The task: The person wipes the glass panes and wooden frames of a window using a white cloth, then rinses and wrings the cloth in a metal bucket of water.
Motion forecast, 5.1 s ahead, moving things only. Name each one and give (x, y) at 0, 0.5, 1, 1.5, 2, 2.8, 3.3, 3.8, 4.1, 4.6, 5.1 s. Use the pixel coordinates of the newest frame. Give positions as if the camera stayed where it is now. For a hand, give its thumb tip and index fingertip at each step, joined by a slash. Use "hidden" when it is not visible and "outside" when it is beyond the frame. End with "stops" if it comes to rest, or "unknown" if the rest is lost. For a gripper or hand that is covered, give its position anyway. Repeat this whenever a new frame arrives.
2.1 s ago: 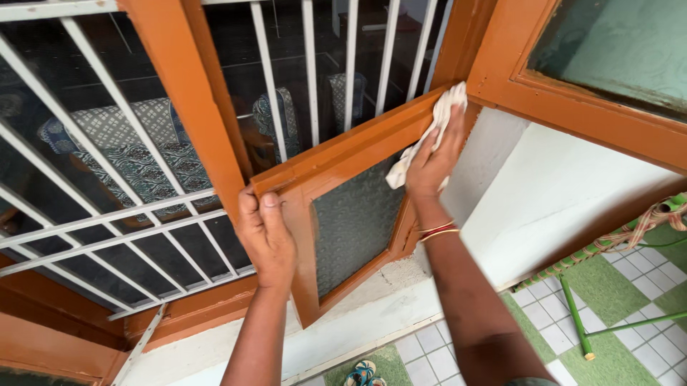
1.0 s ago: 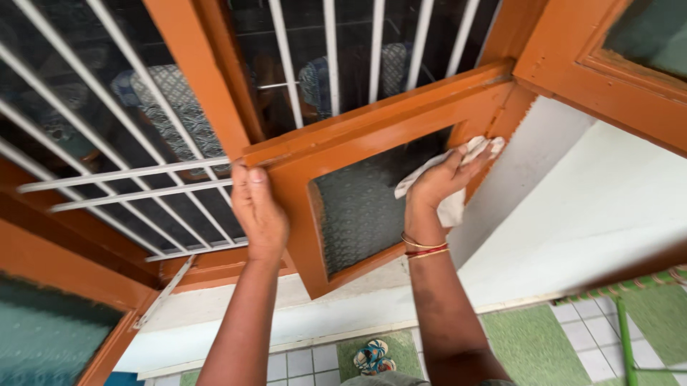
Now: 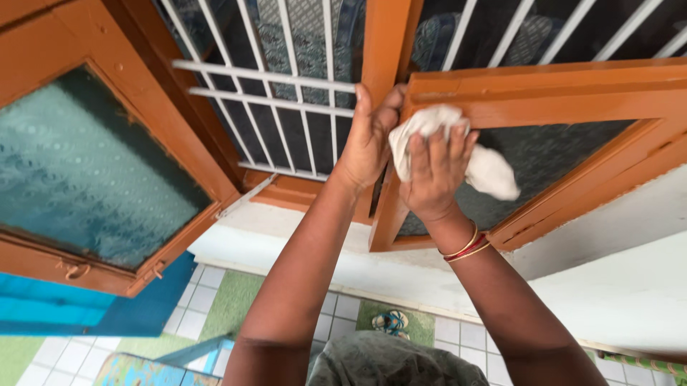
white cloth: (445, 145) (419, 231) (437, 113) (596, 140) (558, 181) (494, 146) (447, 166) (527, 173) (427, 174) (487, 192) (458, 226)
small orange window shutter with glass pane: (521, 166) (508, 169) (510, 157) (515, 158) (514, 162) (517, 165) (520, 165) (521, 164) (520, 165) (512, 161) (513, 147)
left hand: (356, 88)/(427, 88) (403, 101)/(417, 97) (367, 96)/(390, 76) (411, 95)/(420, 83) (413, 99)/(420, 85) (400, 93)/(415, 79) (398, 94)/(411, 81) (405, 90)/(419, 84) (406, 92)/(419, 86) (404, 93)/(416, 81) (402, 84)/(415, 74)
right hand: (408, 160)/(416, 133) (397, 242)/(375, 234) (431, 115)/(455, 83) (589, 135)/(650, 128) (530, 169)/(578, 164) (490, 152)/(511, 120) (421, 180)/(436, 152) (510, 181)/(546, 165) (418, 189)/(430, 172) (481, 192)/(513, 182) (477, 219)/(484, 218)

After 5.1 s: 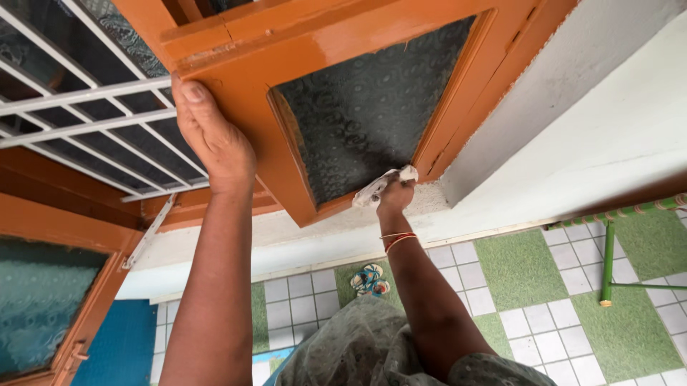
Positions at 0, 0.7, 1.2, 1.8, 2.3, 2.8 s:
white cloth: (382, 186) (423, 119) (396, 186) (339, 223) (375, 200) (296, 185)
small orange window shutter with glass pane: (367, 113) (335, 122) (322, 137) (335, 143) (343, 138) (347, 116)
left hand: (188, 88)/(215, 62) (191, 84)/(217, 79) (205, 86)/(229, 103) (213, 90)/(229, 104) (205, 90)/(229, 93) (199, 78)/(224, 70)
right hand: (396, 172)/(404, 168) (419, 114)/(445, 96) (402, 183)/(410, 184) (353, 220)/(350, 200) (367, 200)/(374, 190) (303, 162)/(300, 147)

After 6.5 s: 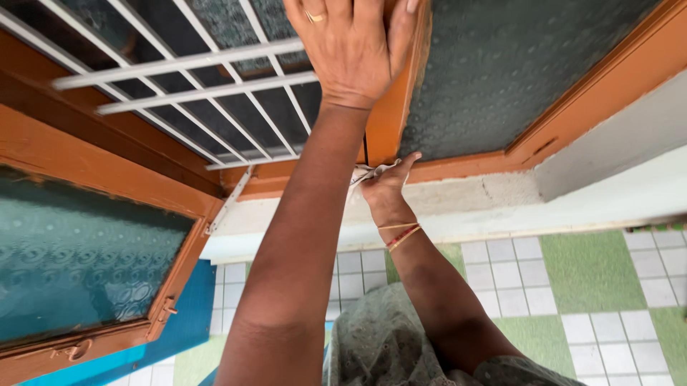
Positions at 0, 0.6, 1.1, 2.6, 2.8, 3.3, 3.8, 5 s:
white cloth: (367, 176) outside outside (616, 268) (599, 294) outside outside outside
small orange window shutter with glass pane: (499, 70) (658, 55) (616, 85) hidden outside outside outside outside
right hand: (424, 154)/(387, 135) outside outside (586, 275)/(632, 253) (598, 289)/(624, 264) outside outside outside

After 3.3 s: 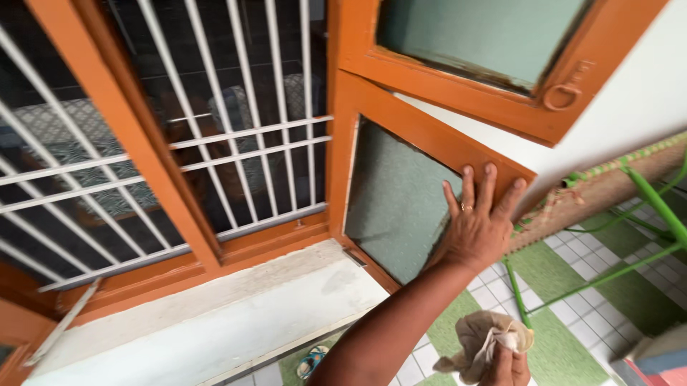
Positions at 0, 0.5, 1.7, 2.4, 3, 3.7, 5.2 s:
white cloth: (485, 343) (537, 371) (191, 58) (183, 69) (160, 63) (267, 104) outside
small orange window shutter with glass pane: (403, 198) (404, 198) (300, 139) stops
left hand: (510, 219)/(520, 180) (514, 185)/(528, 155) (172, 124)/(160, 88) (168, 126)/(164, 94) (168, 126)/(163, 95) (169, 125)/(162, 92) (108, 8)/outside
right hand: (510, 335)/(500, 318) (564, 359)/(553, 340) (197, 53)/(204, 43) (200, 41)/(192, 41) (204, 39)/(171, 41) (206, 119)/(219, 88) outside

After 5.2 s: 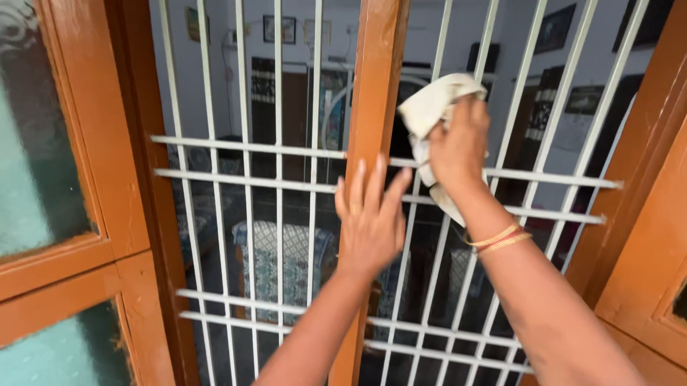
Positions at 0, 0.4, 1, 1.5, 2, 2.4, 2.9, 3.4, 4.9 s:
white cloth: (438, 118) (439, 29) outside outside outside outside outside (628, 85) outside
left hand: (392, 207)/(403, 172) (382, 95)/(390, 38) (377, 106)/(387, 51) (372, 103)/(389, 50) (367, 95)/(385, 46) (370, 93)/(387, 49) (370, 93)/(387, 50) (375, 91)/(388, 53) (383, 93)/(393, 52)
right hand: (433, 124)/(459, 91) (427, 23)/outside outside outside outside outside outside (605, 119)/(629, 82) outside

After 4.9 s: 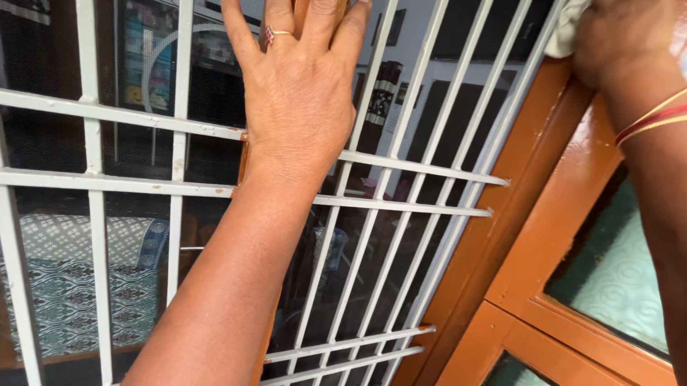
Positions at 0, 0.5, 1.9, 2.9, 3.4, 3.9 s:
white cloth: (567, 27) (520, 142) (518, 161) (519, 156) (567, 88) hidden
left hand: (319, 58)/outside (324, 58)/outside (545, 34)/outside (457, 56)/(494, 23) (350, 105)/(379, 48) (362, 117)/(377, 70)
right hand: (591, 32)/(597, 21) (512, 171)/(508, 147) (474, 189)/(475, 165) (491, 188)/(497, 172) (534, 125)/(535, 113) unknown

